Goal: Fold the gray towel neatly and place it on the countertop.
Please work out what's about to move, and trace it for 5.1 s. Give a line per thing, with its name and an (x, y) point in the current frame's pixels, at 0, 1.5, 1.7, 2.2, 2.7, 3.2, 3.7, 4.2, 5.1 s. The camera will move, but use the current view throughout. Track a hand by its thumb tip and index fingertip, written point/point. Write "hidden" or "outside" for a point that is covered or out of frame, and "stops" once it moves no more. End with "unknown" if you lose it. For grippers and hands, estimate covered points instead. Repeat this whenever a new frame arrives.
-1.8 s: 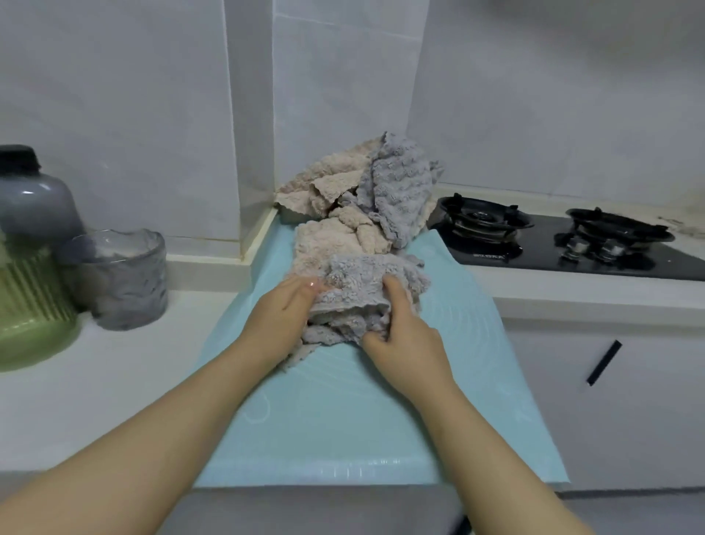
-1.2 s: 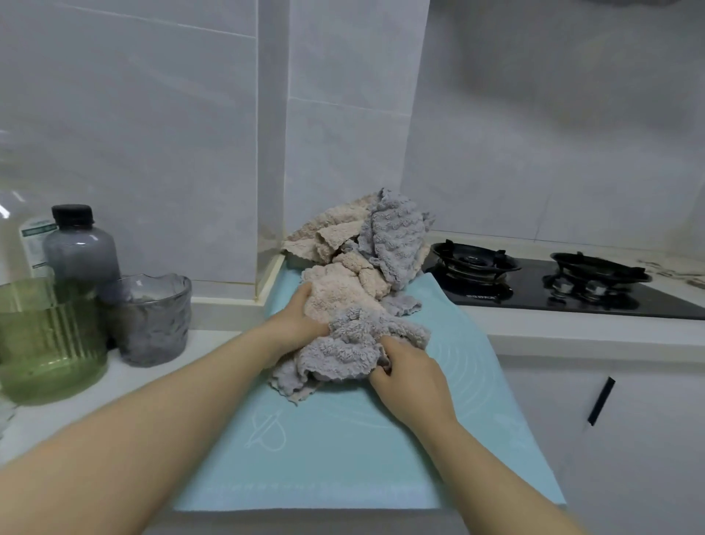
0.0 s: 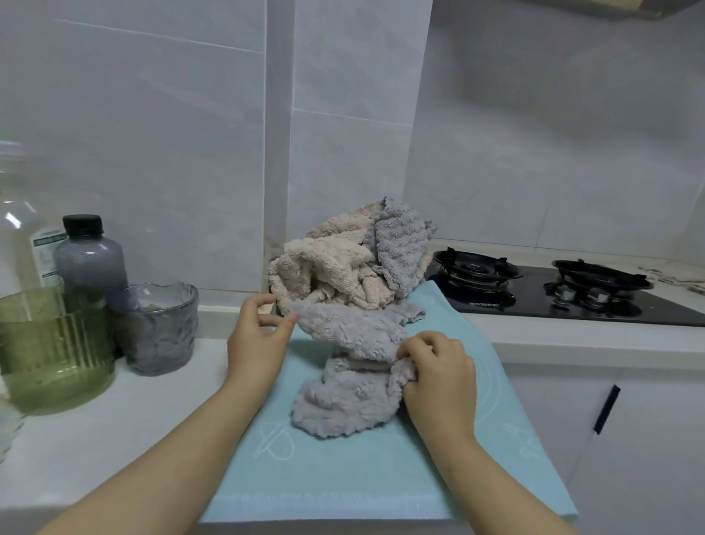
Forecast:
gray towel: (355, 366) (358, 370) (354, 362) (350, 381) (358, 372) (366, 367) (360, 368) (361, 369) (380, 392)
left hand: (296, 307)/(281, 295) (347, 308)/(347, 307) (317, 306)/(300, 291) (318, 334)/(302, 314) (322, 316)/(330, 313) (349, 452)/(348, 397) (283, 392)/(292, 379) (270, 402)/(281, 400) (297, 336)/(288, 347)
right hand: (415, 379)/(399, 362) (423, 308)/(416, 301) (426, 313)/(421, 298) (407, 346)/(395, 334) (433, 328)/(434, 308) (396, 428)/(396, 377) (423, 408)/(413, 374) (465, 409)/(465, 415) (468, 349)/(478, 364)

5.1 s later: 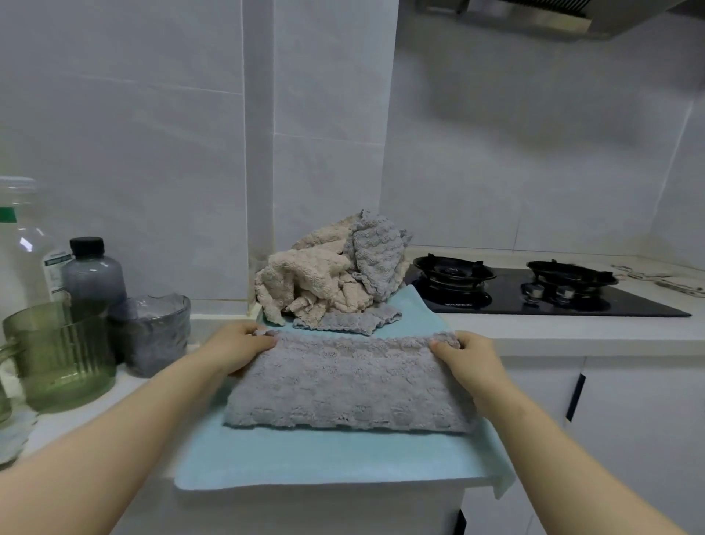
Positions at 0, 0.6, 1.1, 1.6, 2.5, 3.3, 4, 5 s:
gray towel: (352, 382) (345, 385) (347, 367) (344, 370) (358, 363) (309, 358) stops
left hand: (279, 336)/(272, 346) (286, 343)/(276, 342) (293, 326)/(291, 327) (281, 325)/(282, 327) (346, 370)/(353, 346) (291, 326)/(297, 310) (299, 345)/(295, 327) (288, 355)/(271, 347)
right hand: (429, 341)/(436, 353) (412, 351)/(421, 358) (424, 324)/(413, 325) (408, 329)/(406, 327) (413, 344)/(418, 321) (353, 312)/(347, 309) (314, 345)/(320, 325) (320, 342)/(343, 324)

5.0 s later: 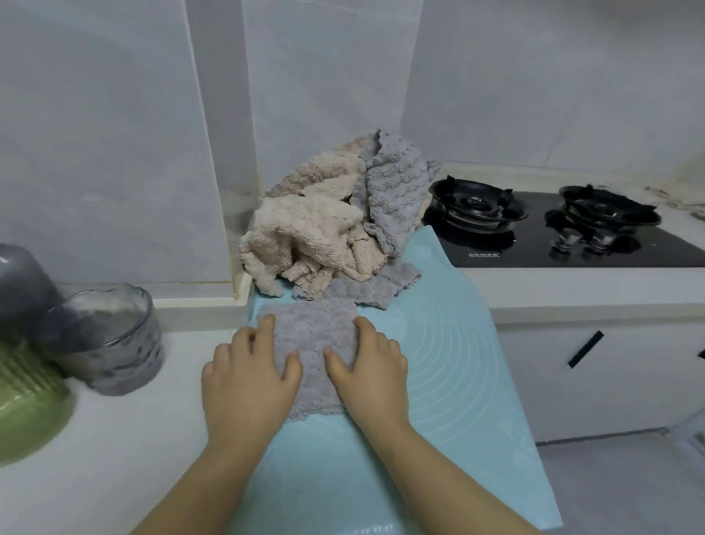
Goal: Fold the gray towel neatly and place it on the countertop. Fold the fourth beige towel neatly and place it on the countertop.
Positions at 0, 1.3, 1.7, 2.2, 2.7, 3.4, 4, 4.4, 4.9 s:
gray towel: (313, 359) outside outside outside outside (674, 225) stops
left hand: (290, 360)/(266, 337) outside/(699, 353) outside outside outside/(696, 234) (674, 228)/(665, 227) (698, 229)/(690, 228) outside outside
right hand: (329, 340)/(355, 309) outside outside outside outside outside outside outside outside

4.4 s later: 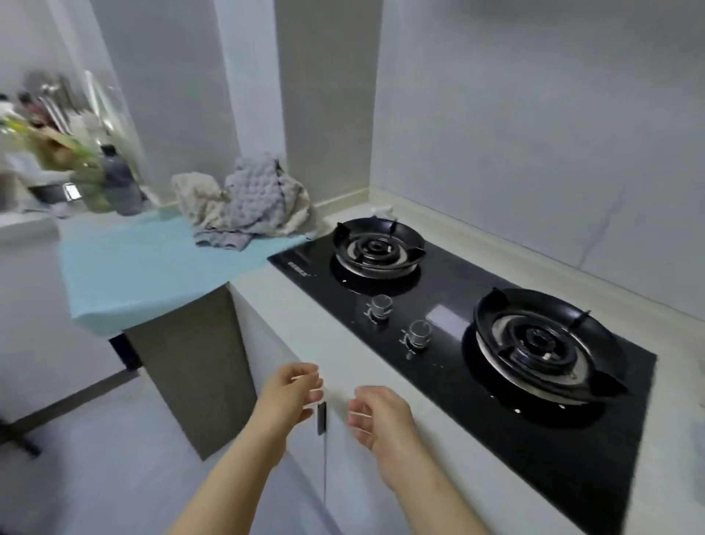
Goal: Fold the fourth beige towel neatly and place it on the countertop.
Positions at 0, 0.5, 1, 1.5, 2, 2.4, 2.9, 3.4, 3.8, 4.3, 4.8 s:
beige towel: (198, 199) (198, 199) (198, 199) (194, 194) (149, 199) (147, 239) (143, 242) (159, 247) (141, 242) (147, 252) (162, 236)
left hand: (316, 375)/(322, 371) (78, 312)/(87, 310) (130, 227)/(134, 226) (173, 180)/(180, 187) (139, 179)/(122, 180) (121, 206)/(138, 210) (133, 225)/(126, 223) (138, 232)/(155, 223) (126, 213)/(123, 211) (131, 232)/(135, 234) (149, 207)/(151, 181)
right hand: (358, 396)/(355, 393) (128, 322)/(121, 322) (168, 229)/(162, 223) (194, 191)/(209, 183) (145, 192)/(137, 182) (136, 239)/(136, 238) (123, 249)/(119, 240) (140, 236)/(154, 244) (129, 238)/(131, 248) (130, 237)/(142, 244) (151, 247)/(162, 228)

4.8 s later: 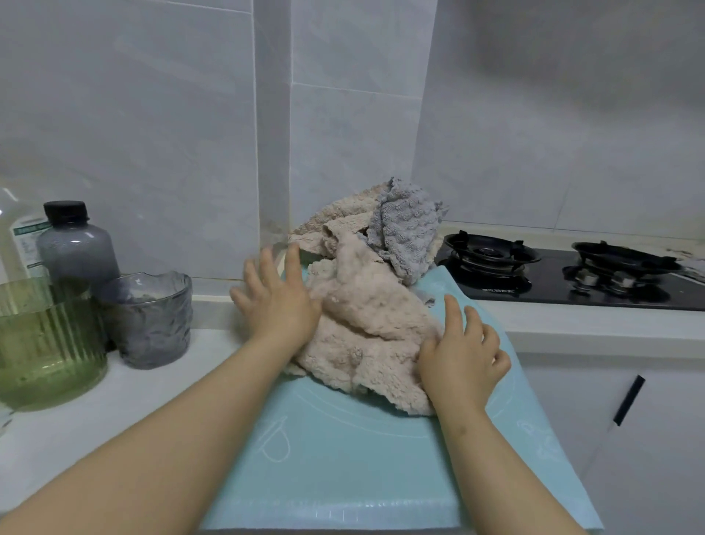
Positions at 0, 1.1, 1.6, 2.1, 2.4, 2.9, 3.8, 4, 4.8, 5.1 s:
beige towel: (363, 331) (356, 335) (367, 380) (358, 477) (374, 491) (368, 376) (373, 384) (369, 384) (361, 380) (361, 380)
left hand: (317, 292)/(295, 246) (293, 355)/(292, 350) (264, 397)/(285, 390) (206, 474)/(240, 470) (241, 433)/(265, 417) (292, 318)/(291, 309) (288, 333)/(284, 332) (286, 330)/(283, 331) (274, 329)/(281, 320) (279, 333)/(287, 318)
right hand: (439, 334)/(450, 292) (420, 410)/(401, 381) (474, 422)/(442, 400) (508, 498)/(519, 510) (530, 475)/(523, 483) (465, 339)/(459, 339) (469, 344)/(473, 328) (447, 343)/(459, 341) (451, 345)/(447, 345) (445, 345)/(450, 342)

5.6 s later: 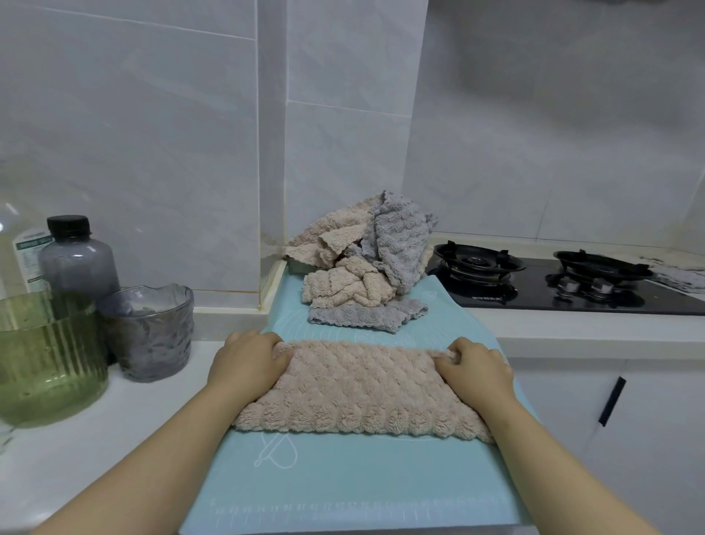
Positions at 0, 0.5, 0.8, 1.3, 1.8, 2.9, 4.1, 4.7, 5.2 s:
beige towel: (363, 389) (368, 372) (379, 370) (334, 366) (314, 363) (315, 363) (317, 362) (343, 353) (627, 351)
left hand: (288, 345)/(280, 344) (305, 314)/(311, 268) (350, 371)/(340, 339) (300, 301)/(307, 315) (289, 345)/(297, 323) (305, 346)/(312, 332) (293, 357)/(266, 350) (321, 340)/(313, 344) (602, 326)/(543, 303)
right hand: (444, 354)/(446, 355) (431, 331)/(453, 309) (444, 357)/(451, 323) (348, 253)/(347, 257) (351, 319)/(351, 324) (319, 355)/(332, 330) (334, 354)/(358, 344) (368, 347)/(372, 351) (668, 349)/(659, 354)

